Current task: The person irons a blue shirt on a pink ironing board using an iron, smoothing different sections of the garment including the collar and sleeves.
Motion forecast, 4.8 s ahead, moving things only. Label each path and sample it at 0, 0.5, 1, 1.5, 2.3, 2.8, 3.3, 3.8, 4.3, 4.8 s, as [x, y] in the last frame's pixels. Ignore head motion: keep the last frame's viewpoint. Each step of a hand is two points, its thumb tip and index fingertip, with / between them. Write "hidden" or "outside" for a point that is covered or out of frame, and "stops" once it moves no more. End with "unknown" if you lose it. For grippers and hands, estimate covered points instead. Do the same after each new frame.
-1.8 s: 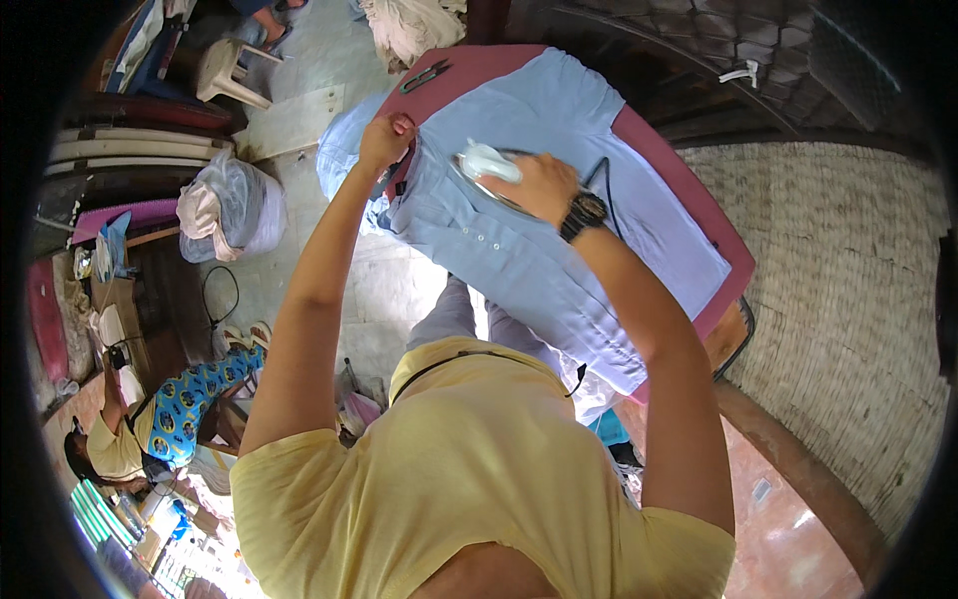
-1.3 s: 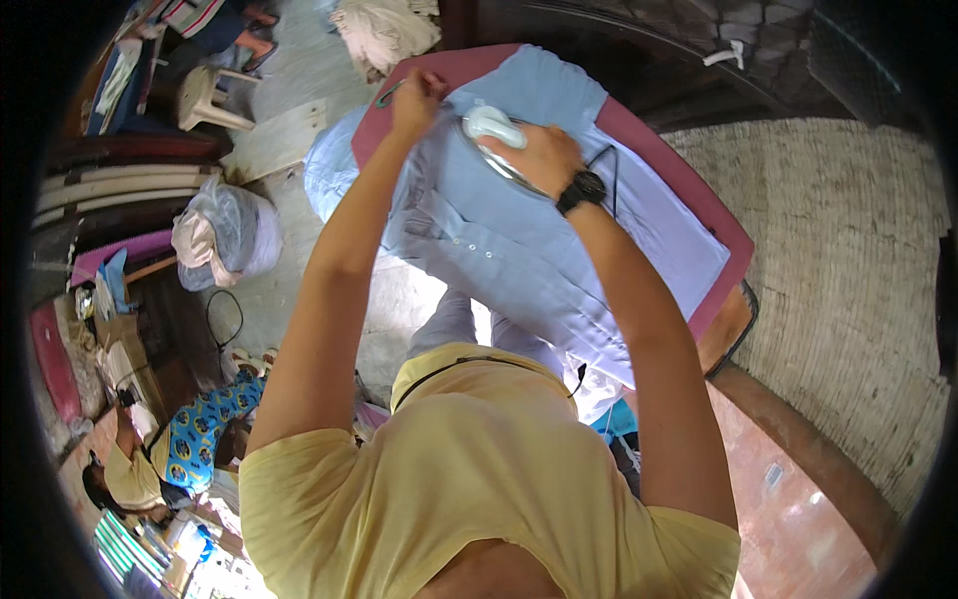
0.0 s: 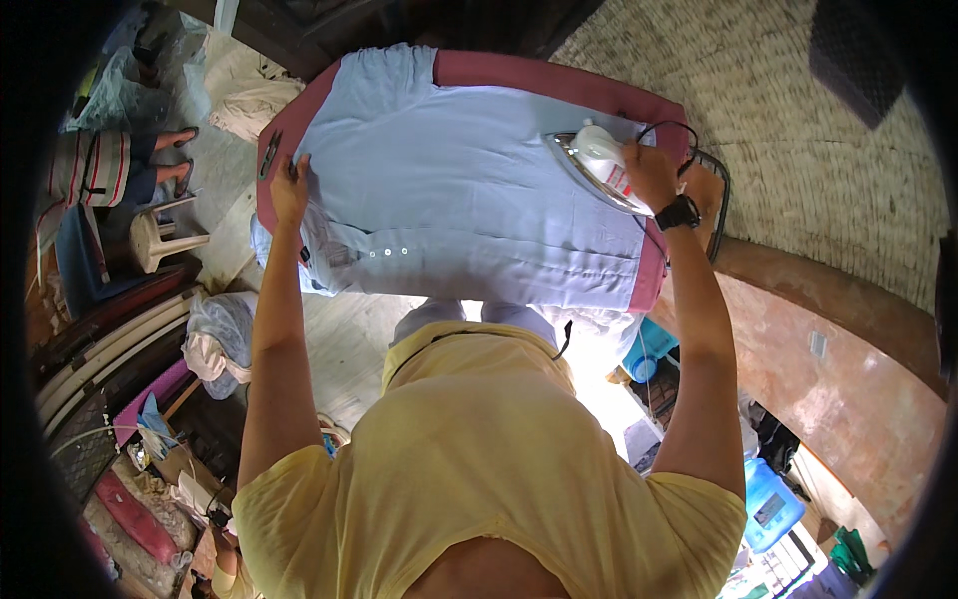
white clothes iron: [605, 166] [526, 169] [694, 317] [643, 210] [649, 201] [649, 186] [649, 187] [615, 187] [599, 170] [401, 175]
light blue buttoned shirt: [467, 195] [463, 194] [490, 189] [506, 200] [509, 197] [508, 197] [515, 192] [460, 195] stops
left hand: [306, 155]/[293, 159] [312, 153]/[289, 154] [613, 146]/[619, 130] [638, 125]/[630, 120] [635, 123]/[630, 118] [636, 119]/[629, 114] [542, 93]/[545, 85] [296, 186]/[271, 189] [295, 183]/[280, 184] [292, 187]/[280, 188]
right hand: [619, 149]/[623, 156] [553, 161]/[558, 149] [707, 294]/[706, 310] [651, 194]/[653, 209] [658, 178]/[654, 204] [659, 170]/[658, 193] [658, 162]/[657, 187] [638, 160]/[638, 179] [620, 151]/[625, 161] [408, 146]/[429, 160]

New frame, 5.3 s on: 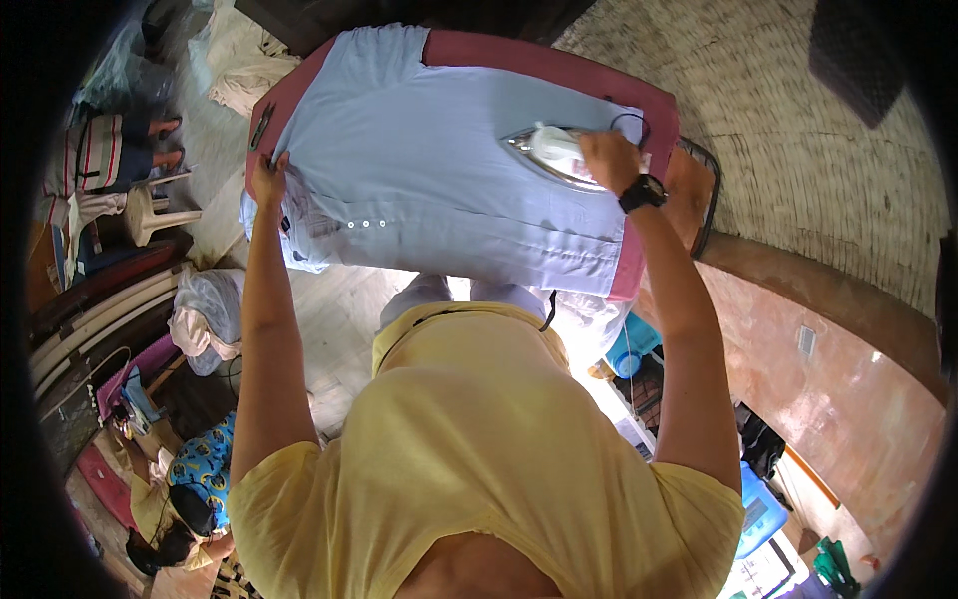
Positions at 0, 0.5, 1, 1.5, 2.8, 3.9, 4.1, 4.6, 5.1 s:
white clothes iron: [569, 156] [488, 179] [576, 202] [429, 175] [512, 175] [533, 119] [554, 162] [665, 202] [582, 195]
left hand: [285, 153]/[272, 156] [280, 154]/[270, 153] [288, 152]/[275, 152] [317, 191]/[295, 194] [426, 164]/[416, 131] [464, 143]/[454, 108] unknown
right hand: [571, 150]/[573, 145] [495, 176]/[502, 181] [589, 189]/[594, 202] [409, 197]/[442, 176] [501, 182]/[531, 174] [535, 100]/[544, 124] [554, 136]/[558, 153] [673, 175]/[668, 193] [589, 188]/[596, 197]

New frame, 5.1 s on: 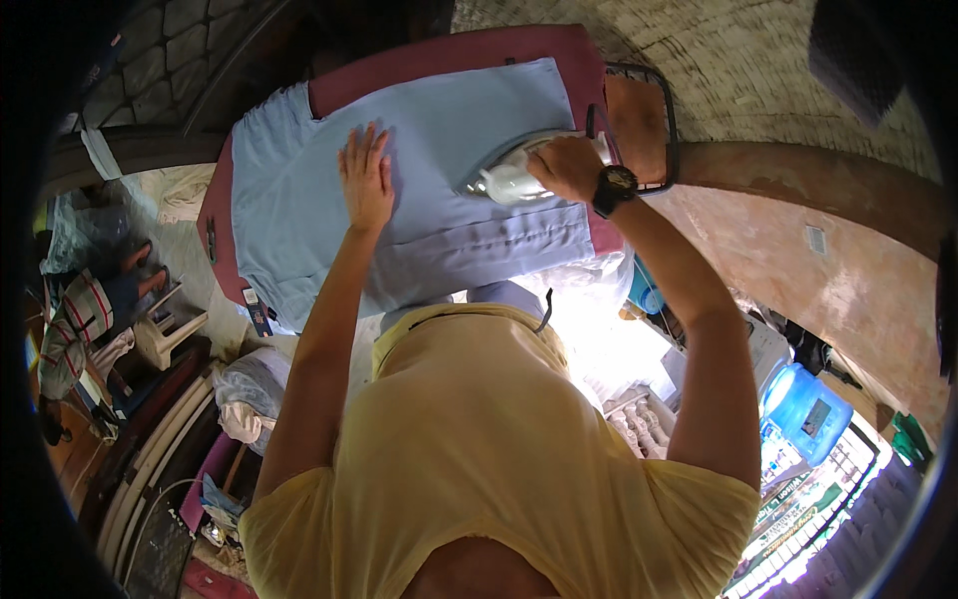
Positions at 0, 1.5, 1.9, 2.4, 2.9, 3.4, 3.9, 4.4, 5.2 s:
white clothes iron: [527, 171] [490, 146] [417, 132] [369, 146] [358, 132] [490, 136] [551, 139] [561, 106] [374, 226]
light blue buttoned shirt: [419, 192] [419, 192] [400, 191] [395, 195] [401, 194] [413, 192] [413, 192] [413, 192] [394, 184]
left hand: [387, 154]/[387, 130] [362, 160]/[361, 138] [315, 119]/[317, 108] [320, 119]/[313, 112] [317, 115]/[309, 110] [417, 147]/[402, 116] [414, 144]/[399, 115] [404, 143]/[390, 115] [247, 257]/[237, 261]
right hand: [530, 162]/[544, 166] [490, 144]/[515, 143] [401, 138]/[436, 118] [337, 129]/[364, 122] [332, 125]/[362, 120] [475, 131]/[505, 120] [538, 115]/[562, 120] [555, 77]/[576, 101] [362, 238]/[374, 204]

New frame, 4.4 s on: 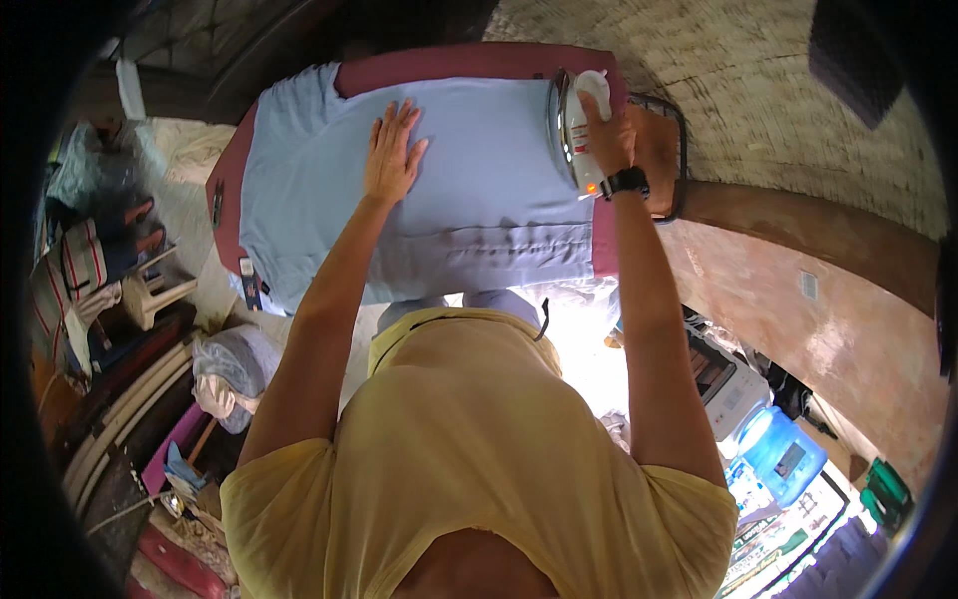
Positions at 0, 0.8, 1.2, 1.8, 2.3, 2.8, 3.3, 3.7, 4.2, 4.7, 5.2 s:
white clothes iron: [581, 129] [391, 210] [303, 203] [265, 183] [267, 181] [429, 198] [417, 144] [411, 143] [543, 155] [472, 121] [534, 150]
light blue buttoned shirt: [422, 192] [406, 180] [413, 186] [414, 193] [414, 189] [405, 184] [416, 189] stops
left hand: [425, 141]/[416, 111] [250, 228]/[240, 231] [259, 210]/[248, 214] [258, 221]/[251, 222] [255, 223]/[250, 224] [252, 231]/[245, 227] [341, 179]/[336, 157] [339, 181]/[335, 159] [381, 162]/[375, 136] [393, 157]/[388, 131] [392, 156]/[387, 131]
right hand: [579, 100]/[595, 126] [371, 225]/[387, 195] [278, 224]/[307, 194] [236, 203]/[267, 173] [239, 200]/[272, 175] [408, 214]/[432, 190] [380, 124]/[412, 128] [385, 127]/[419, 126] [532, 133]/[550, 142] [455, 91]/[476, 96] [526, 132]/[546, 137]

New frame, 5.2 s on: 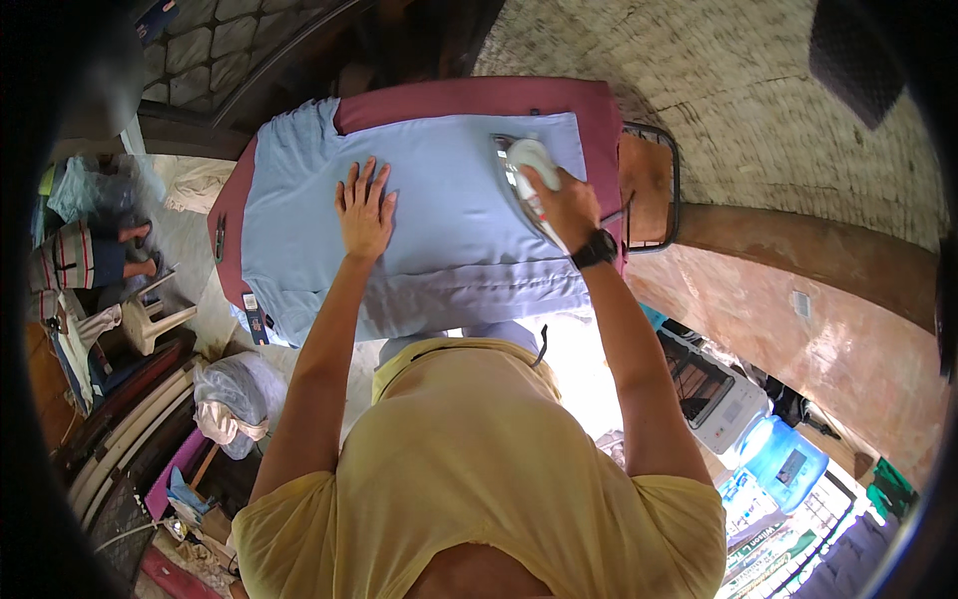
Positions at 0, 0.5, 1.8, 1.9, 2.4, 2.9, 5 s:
white clothes iron: [531, 186] [578, 173] [653, 183] [652, 186] [648, 197] [651, 210] [651, 210]
light blue buttoned shirt: [419, 222] [419, 222] [411, 219] [411, 216] [414, 214] [400, 214] [382, 53]
left hand: [393, 193]/[387, 168] [392, 193]/[386, 168] [558, 317]/[567, 313] [560, 322]/[564, 314] [548, 299]/[562, 281] [520, 307]/[525, 290] unknown
right hand: [524, 169]/[543, 172] [582, 138]/[591, 160] [670, 153]/[661, 181] [666, 153]/[657, 180] [662, 173]/[675, 180] [543, 122]/[549, 110] [941, 315]/[939, 274]

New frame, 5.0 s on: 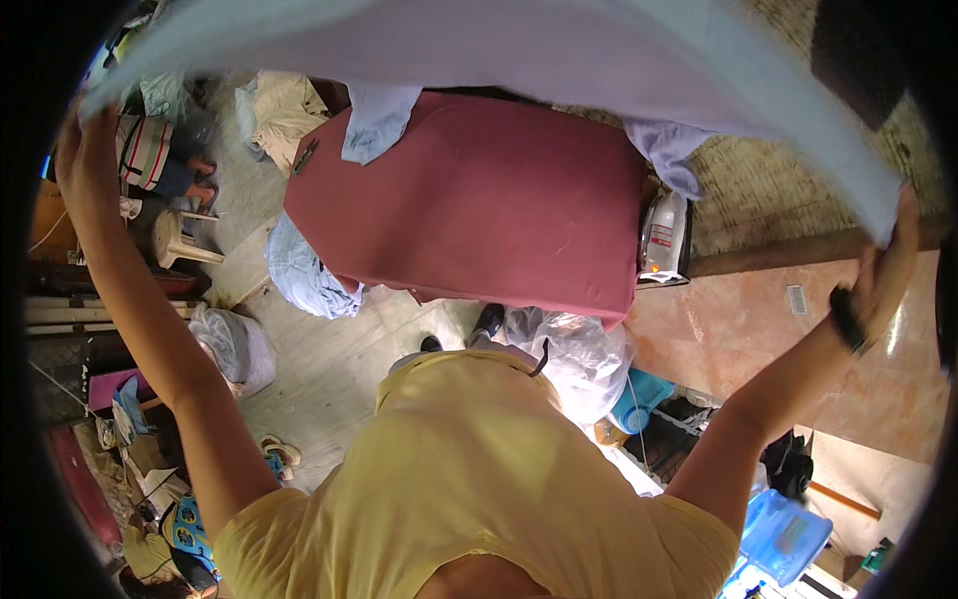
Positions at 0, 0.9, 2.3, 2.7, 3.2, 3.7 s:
light blue buttoned shirt: [494, 45] [482, 216] [459, 210] stops
right hand: [900, 193]/[890, 174] [595, 287]/[611, 290] [452, 133]/[459, 118] [451, 132]/[456, 119] stops

